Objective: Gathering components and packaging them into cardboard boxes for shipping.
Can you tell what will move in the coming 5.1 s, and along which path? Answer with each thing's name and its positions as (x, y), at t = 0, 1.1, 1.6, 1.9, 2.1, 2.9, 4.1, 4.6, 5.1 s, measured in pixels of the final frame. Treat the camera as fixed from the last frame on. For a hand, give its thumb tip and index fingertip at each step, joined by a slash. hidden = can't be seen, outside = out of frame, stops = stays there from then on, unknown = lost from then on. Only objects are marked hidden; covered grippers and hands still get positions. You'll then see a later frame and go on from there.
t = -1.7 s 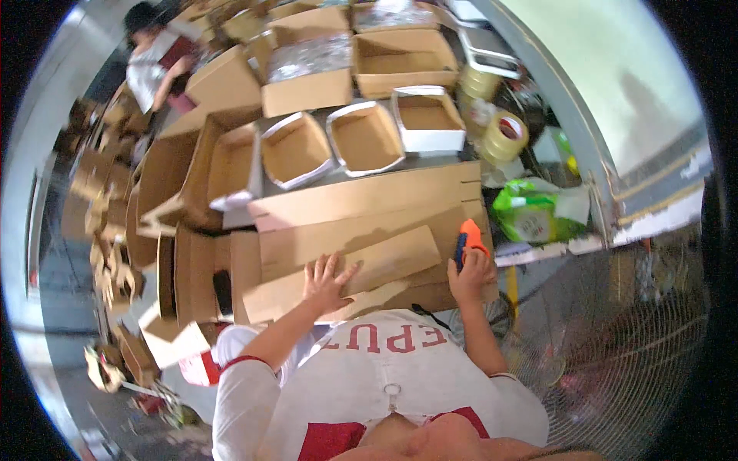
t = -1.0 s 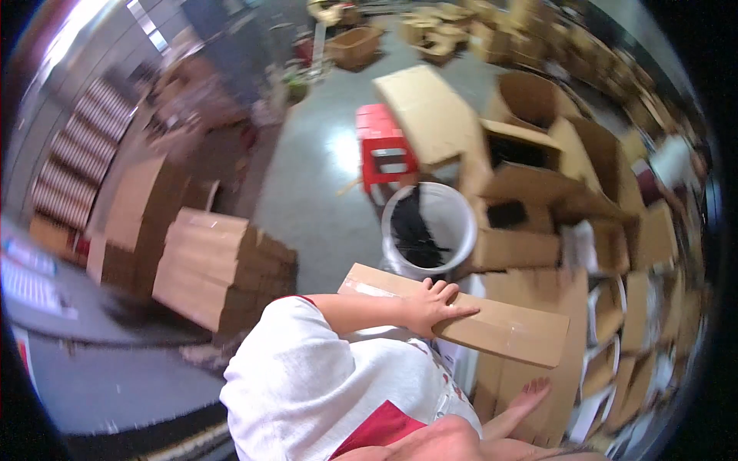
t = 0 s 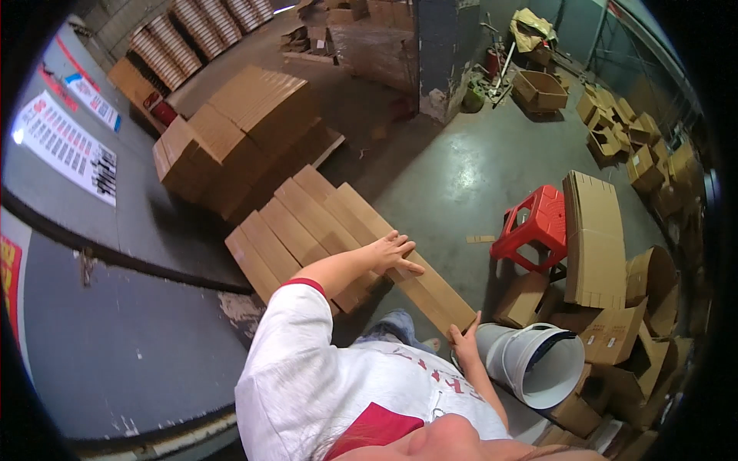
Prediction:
long sealed cardboard box: (401, 260) (350, 208) (350, 208) hidden hidden hidden hidden hidden hidden
bundle of thin black rods: hidden hidden hidden hidden hidden (535, 346) outside outside outside
left hand: (386, 264)/(421, 270) (393, 286)/(411, 270) (492, 353)/(503, 349) (512, 360)/(518, 352) (509, 350)/(514, 344) (515, 344)/(510, 343) (606, 355)/(604, 348) (599, 305)/(605, 294) (625, 380)/(633, 374)
right hand: (454, 323)/(479, 311) (412, 320)/(420, 319) (437, 413)/(438, 415) (413, 438)/(409, 440) (399, 434)/(394, 435) (487, 430)/(487, 430) outside outside outside

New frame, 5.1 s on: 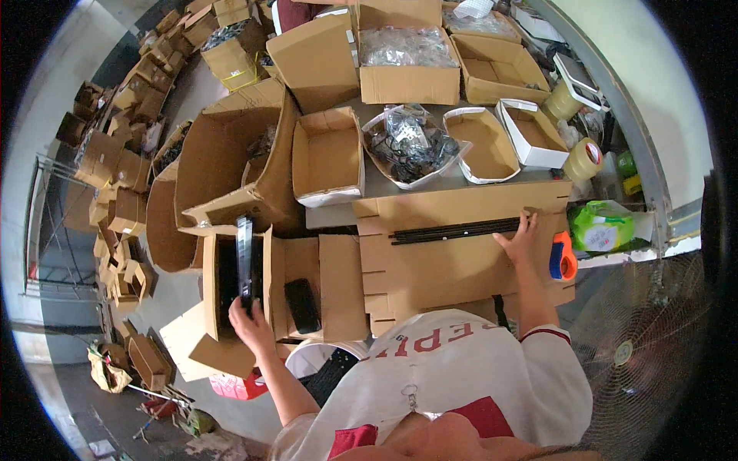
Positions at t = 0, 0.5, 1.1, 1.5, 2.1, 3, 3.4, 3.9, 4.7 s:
flat black metal rails: (247, 265) (449, 233) (454, 277) stops
single thin black rod: hidden hidden hidden hidden hidden (449, 244) (552, 176) (544, 133) hidden
left hand: (257, 302)/(243, 296) (422, 246)/(424, 231) (420, 274)/(412, 259) (406, 266)/(398, 249) (403, 265)/(396, 247) (399, 269)/(399, 255) (408, 251)/(406, 243) (358, 292)/(348, 285) (352, 352)/(350, 354)
right hand: (494, 237)/(520, 213) (494, 234)/(513, 215) (506, 240)/(511, 228) (509, 237)/(510, 231) (508, 236)/(509, 231) (497, 230)/(498, 227) (555, 198)/(557, 192) (548, 159)/(549, 148) (500, 251)/(500, 241)

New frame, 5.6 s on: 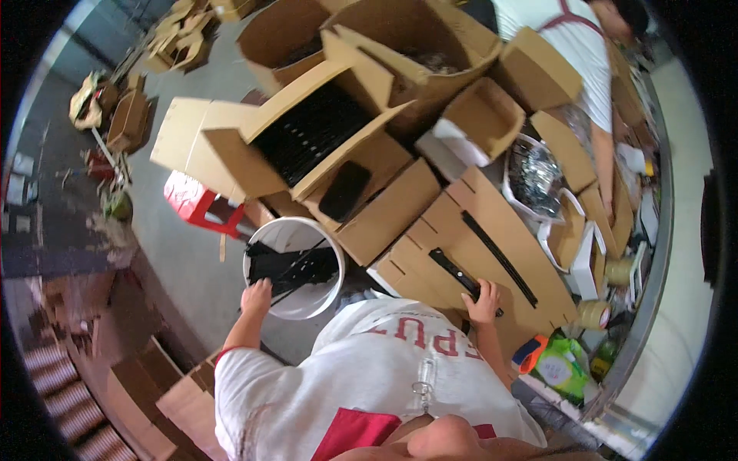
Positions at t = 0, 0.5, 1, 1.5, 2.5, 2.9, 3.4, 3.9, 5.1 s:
flat black metal rails: (461, 278) (463, 280) (493, 245) stops
pair of thin black rods: (294, 272) (400, 263) (493, 270) hidden hidden hidden hidden hidden hidden
clear bag of black casters: hidden hidden hidden hidden hidden (527, 209) (509, 303) (516, 288) (517, 298)
foldable cardboard box blank: (479, 263) (479, 263) (479, 263) (479, 263) (486, 280) stops
left hand: (271, 288)/(268, 287) (339, 278)/(344, 270) (461, 242)/(469, 217) (442, 224)/(442, 202) (480, 198)/(482, 188) (545, 178)/(548, 168) (547, 164)/(546, 161) (520, 298)/(528, 293) (555, 209)/(556, 207)
right hand: (464, 294)/(478, 281) (470, 293)/(482, 289) (504, 304)/(528, 304) (509, 293)/(528, 291) (512, 235)/(527, 227) (534, 225)/(546, 214) (519, 315)/(527, 313) (534, 297)/(536, 288) (517, 340)/(532, 338)

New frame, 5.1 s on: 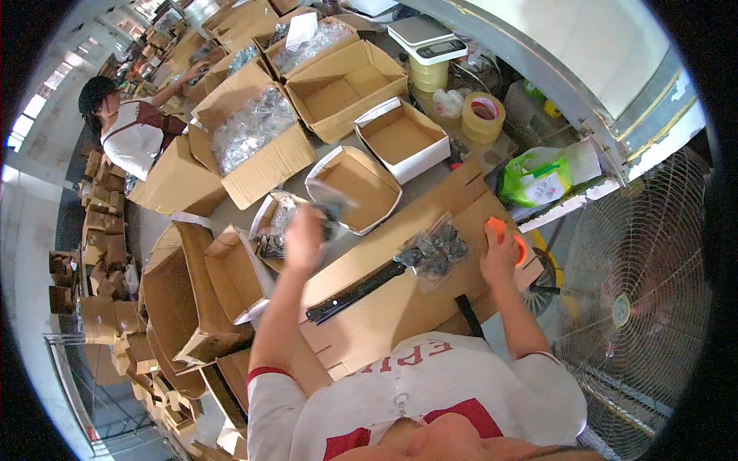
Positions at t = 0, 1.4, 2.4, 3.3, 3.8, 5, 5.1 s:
orange and blue tape dispenser: (505, 240) (475, 101) stops
clear bag of black casters: (432, 250) (432, 250) (423, 258) (418, 266) stops
clear bag of black casters: (329, 216) (462, 227) (457, 231) stops
black metal hooks: hidden hidden (257, 264) (410, 320) (405, 317) (415, 314) (416, 312)
left hand: (314, 219)/(312, 217) (470, 239)/(466, 223) (285, 257)/(284, 256) (404, 316)/(411, 316) (400, 316)/(405, 316) (416, 326)/(413, 322) (418, 332)/(412, 331)
right hand: (482, 250)/(486, 227) (486, 141)/(481, 126) (433, 266)/(430, 258) (414, 293)/(411, 300) (428, 284)/(427, 292) (414, 308)/(407, 318) (414, 307)/(407, 318)

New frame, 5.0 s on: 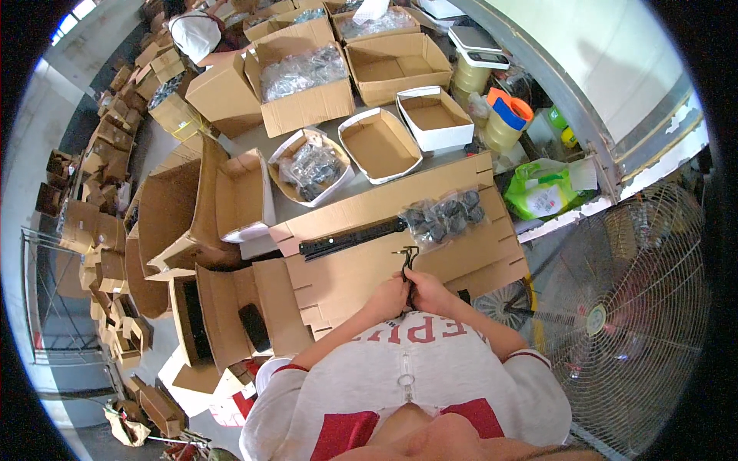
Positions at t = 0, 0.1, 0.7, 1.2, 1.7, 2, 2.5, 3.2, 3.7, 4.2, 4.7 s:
black metal hooks: (407, 271) (408, 270) (444, 212) (455, 212) (455, 212) (455, 212) (455, 212) (455, 212) (455, 212) (455, 212) hidden
white cardboard tray: (310, 167) (310, 167) (313, 171) (309, 174) (360, 227) (362, 228) (387, 213) (309, 165) stops
clear bag of dowels and hardware: hidden hidden hidden hidden (352, 239) (355, 250) (331, 256) (334, 247) (338, 252) (339, 251) (323, 258)
clear bag of metal fittings: (311, 165) (311, 165) (311, 165) (307, 171) (371, 227) (373, 245) (370, 256) (379, 251) (405, 232) (389, 246) (387, 244)
foldable cardboard box blank: (398, 248) (398, 248) (398, 248) (398, 248) (405, 270) (406, 264) (404, 267) (396, 251) (399, 255) (395, 253) (396, 248)
left hand: (405, 283)/(402, 281) (404, 291)/(398, 291) (308, 199)/(298, 201) (312, 221)/(300, 210) (363, 314)/(365, 282) (357, 309)/(364, 280) (355, 301)/(359, 280) (361, 307)/(370, 261) (382, 301)/(389, 266) (378, 301)/(380, 258) (371, 274)/(357, 226)
right hand: (407, 267)/(397, 274) (406, 267)/(397, 275) (443, 225)/(445, 214) (406, 215)/(408, 202) (406, 230)/(393, 205) (408, 242)/(401, 208) (438, 214)/(426, 176) (395, 287)/(390, 272) (418, 220)/(419, 205) (390, 223)/(393, 206) (418, 261)/(415, 210)

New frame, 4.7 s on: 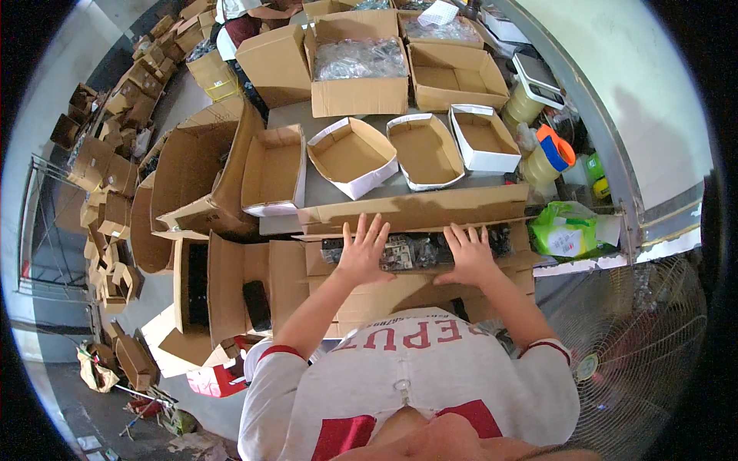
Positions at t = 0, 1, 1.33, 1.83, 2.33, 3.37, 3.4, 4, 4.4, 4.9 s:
orange and blue tape dispenser: (555, 148) (555, 148) (555, 148) (549, 165) (493, 225) (496, 280) (496, 282) (490, 285) (492, 308) (467, 303)
foldable cardboard box blank: (417, 256) (413, 243) (420, 247) (419, 250) (415, 253) (416, 243) (416, 244) (417, 241) (413, 246) (419, 240)
left hand: (389, 276)/(387, 227) (377, 218)/(377, 199) (419, 275)/(428, 244) (466, 272)/(476, 245) (467, 270)/(477, 246) (457, 265)/(473, 239) (457, 265)/(473, 239) (467, 263)/(494, 226) (472, 264)/(493, 223) (405, 271)/(421, 244)
right hand: (438, 274)/(447, 224) (435, 247)/(440, 217) (507, 195)/(508, 186) (551, 186)/(550, 167) (486, 210)/(491, 211) (494, 295)/(497, 273) (493, 295)/(496, 274) (483, 306)/(491, 281) (498, 303)/(494, 287) (473, 293)/(468, 277)

